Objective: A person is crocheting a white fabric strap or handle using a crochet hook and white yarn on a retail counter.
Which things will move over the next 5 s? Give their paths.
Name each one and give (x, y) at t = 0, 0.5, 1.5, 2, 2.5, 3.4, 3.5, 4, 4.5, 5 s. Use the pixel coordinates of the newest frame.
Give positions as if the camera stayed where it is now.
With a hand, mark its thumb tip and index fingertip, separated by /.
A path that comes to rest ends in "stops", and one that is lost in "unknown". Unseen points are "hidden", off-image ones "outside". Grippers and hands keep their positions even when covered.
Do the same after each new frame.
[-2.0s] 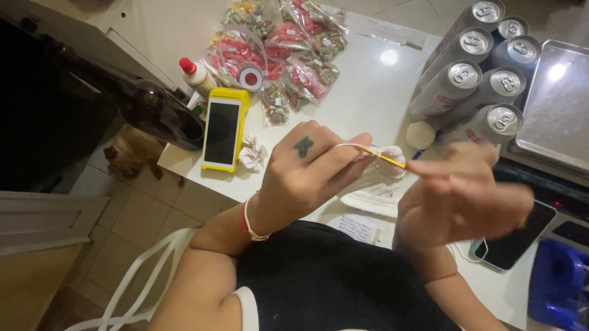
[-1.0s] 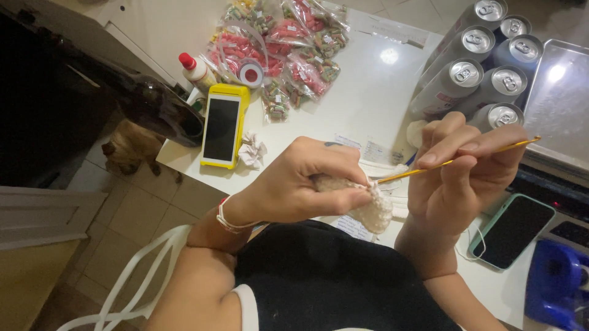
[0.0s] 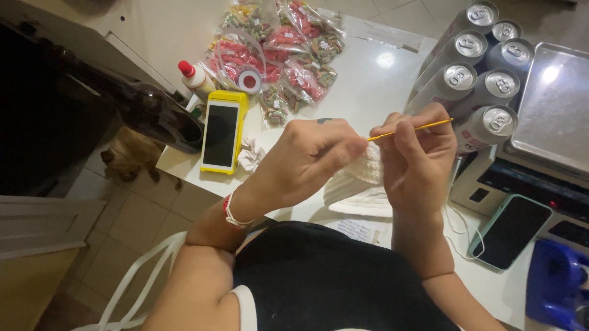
gold crochet hook: (410, 130) (410, 134) hidden hidden hidden (425, 197) (425, 202) (445, 209) (461, 245) (385, 207)
white crocheted strap: (361, 175) (359, 172) (388, 172) (416, 129) (416, 127) (362, 211) (364, 210) (386, 221) (385, 227) (377, 224)
left hand: (362, 144)/(361, 159) (358, 144)/(329, 162) (253, 158)/(256, 159) (241, 84)/(250, 90) (247, 64)/(231, 59) (347, 221)/(338, 218) (346, 218)/(338, 219) (363, 205)/(374, 203) (362, 209)/(376, 202) (374, 212)/(385, 199)
right hand: (403, 125)/(408, 131) (384, 137)/(379, 139) unknown

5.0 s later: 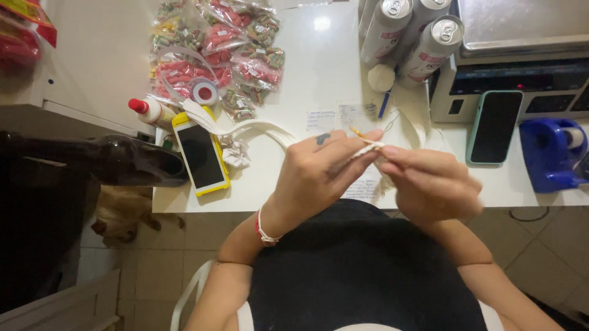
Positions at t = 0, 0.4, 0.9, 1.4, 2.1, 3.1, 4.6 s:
gold crochet hook: (379, 149) (444, 150) (427, 148) (383, 162) (445, 142) (447, 129) (433, 130)
white crocheted strap: (379, 165) (383, 167) (390, 166) (380, 173) (364, 187) (364, 157) (374, 166)
left hand: (372, 157)/(377, 141) (370, 163)/(372, 156) (377, 164)/(382, 147) (375, 166)/(381, 143) (366, 179)/(366, 183) (367, 153)/(364, 145) (367, 161)/(369, 155)
right hand: (382, 168)/(399, 167) (433, 151)/(453, 147) (419, 147)/(441, 149) (385, 170)/(408, 181) (434, 144)/(448, 139) (426, 125)/(450, 126) (441, 122)/(446, 130)

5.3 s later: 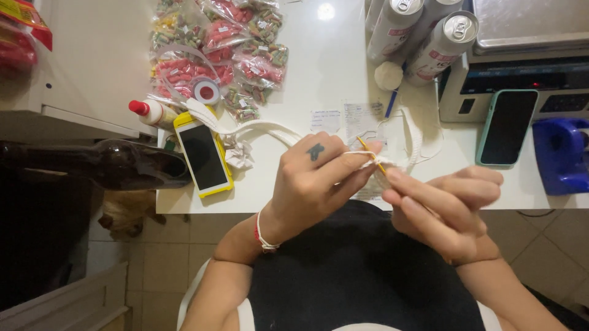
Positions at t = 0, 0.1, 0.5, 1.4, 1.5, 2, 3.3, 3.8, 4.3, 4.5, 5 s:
gold crochet hook: (385, 171) (382, 170) (447, 160) (396, 148) (393, 148) (450, 170) (464, 183) (489, 141) (476, 127) (531, 108) (564, 89)
white crocheted strap: (391, 164) (391, 176) (385, 190) (363, 189) (363, 187) (357, 183) (373, 210) (469, 141) (479, 141) (475, 149) (474, 173)
left hand: (374, 161)/(375, 151) (377, 172)/(383, 154) (376, 186)/(376, 180) (368, 186)/(361, 185) (368, 182)/(364, 179) (363, 177)/(353, 172) (371, 204)/(367, 200) (457, 138)/(443, 138) (469, 140)/(473, 117) (475, 144)/(464, 140) (481, 165)/(470, 169)
right hand: (395, 195)/(406, 200) (396, 190)/(407, 199) (445, 160)/(459, 155) (399, 135)/(407, 144) (400, 135)/(407, 145) (433, 165)/(457, 163) (459, 177)/(476, 177) (533, 143)/(541, 144) (502, 134)/(519, 136) (534, 108)/(546, 102) (567, 94)/(563, 88)

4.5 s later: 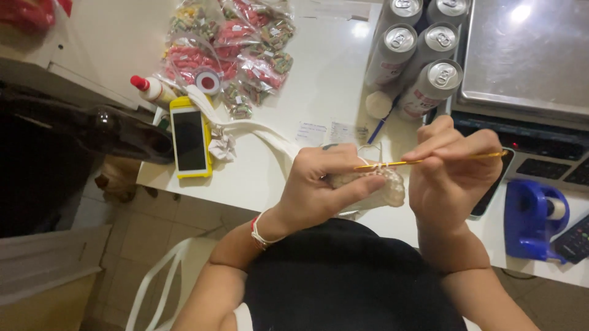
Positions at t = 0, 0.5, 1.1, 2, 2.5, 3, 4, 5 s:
gold crochet hook: (430, 161) (453, 150) (406, 167) (332, 158) (276, 121) (359, 149) (438, 172) (384, 204)
white crocheted strap: (383, 187) (374, 208) (383, 215) (352, 196) (388, 165) (388, 195) (390, 215) (382, 217)
left hand: (382, 182)/(377, 177) (380, 201)/(373, 204) (386, 211)/(382, 204) (287, 171)/(269, 199) (236, 136)/(219, 166) (321, 153)/(318, 170) (372, 217)/(368, 200) (371, 211)/(376, 192)
right hand: (429, 161)/(446, 159) (450, 155)/(457, 150) (415, 156)/(420, 161) (422, 216)/(408, 179) (538, 172)/(549, 148) (562, 134)/(572, 138) (431, 172)/(429, 165) (385, 216)/(406, 224)

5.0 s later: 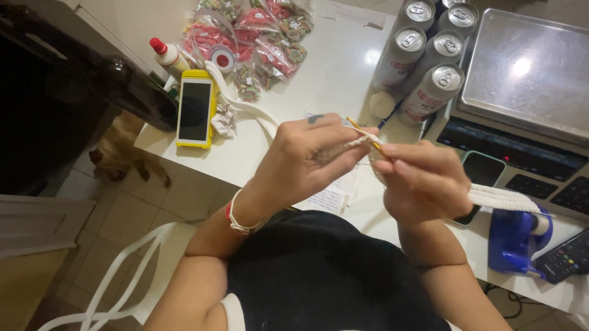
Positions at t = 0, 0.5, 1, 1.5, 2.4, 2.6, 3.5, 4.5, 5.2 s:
gold crochet hook: (379, 148) (449, 142) (416, 154) (390, 155) (426, 148) (398, 143) (380, 187) (415, 134) (377, 166)
white crocheted strap: (375, 158) (377, 165) (377, 168) (379, 176) (350, 204) (364, 188) (370, 155) (374, 172) (372, 160)
left hand: (366, 152)/(373, 131) (365, 158)/(368, 155) (360, 152)/(362, 144) (369, 166)/(377, 144) (356, 195)/(357, 194) (363, 180)/(363, 180) (362, 146)/(357, 142) (370, 161)/(367, 155) (367, 138)/(359, 144)
right hand: (378, 162)/(397, 168) (439, 139)/(457, 140) (411, 147)/(441, 156) (397, 160)/(422, 168) (428, 142)/(440, 137) (401, 133)/(409, 135) (383, 190)/(391, 215) (417, 125)/(430, 131) (382, 158)/(364, 169)

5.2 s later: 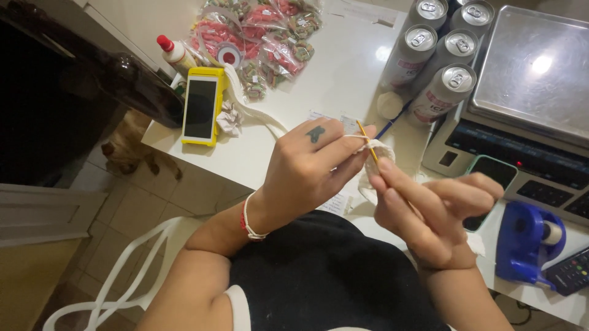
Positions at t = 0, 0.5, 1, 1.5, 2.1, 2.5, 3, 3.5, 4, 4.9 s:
gold crochet hook: (382, 170) (453, 158) (430, 152) (401, 136) (404, 104) (385, 115) (390, 115) (390, 119) (397, 123) (460, 103)
white crocheted strap: (375, 165) (380, 190) (357, 213) (371, 177) (365, 151) (344, 157) (364, 159) (375, 163) (376, 166) (403, 149)
left hand: (371, 142)/(363, 148) (374, 186)/(375, 178) (367, 208)/(360, 211) (376, 171)/(368, 171) (342, 125)/(336, 148) (335, 132)/(318, 159) (338, 143)/(332, 156) (350, 183)/(349, 163) (357, 174)/(334, 173) (381, 143)/(393, 134)
right hand: (387, 162)/(368, 173) (446, 153)/(465, 154) (431, 143)/(442, 139) (406, 127)/(417, 134) (352, 145)/(361, 125) (358, 150)/(342, 129) (363, 125)/(355, 133) (367, 134)/(365, 137) (376, 134)/(373, 137) (443, 101)/(454, 99)

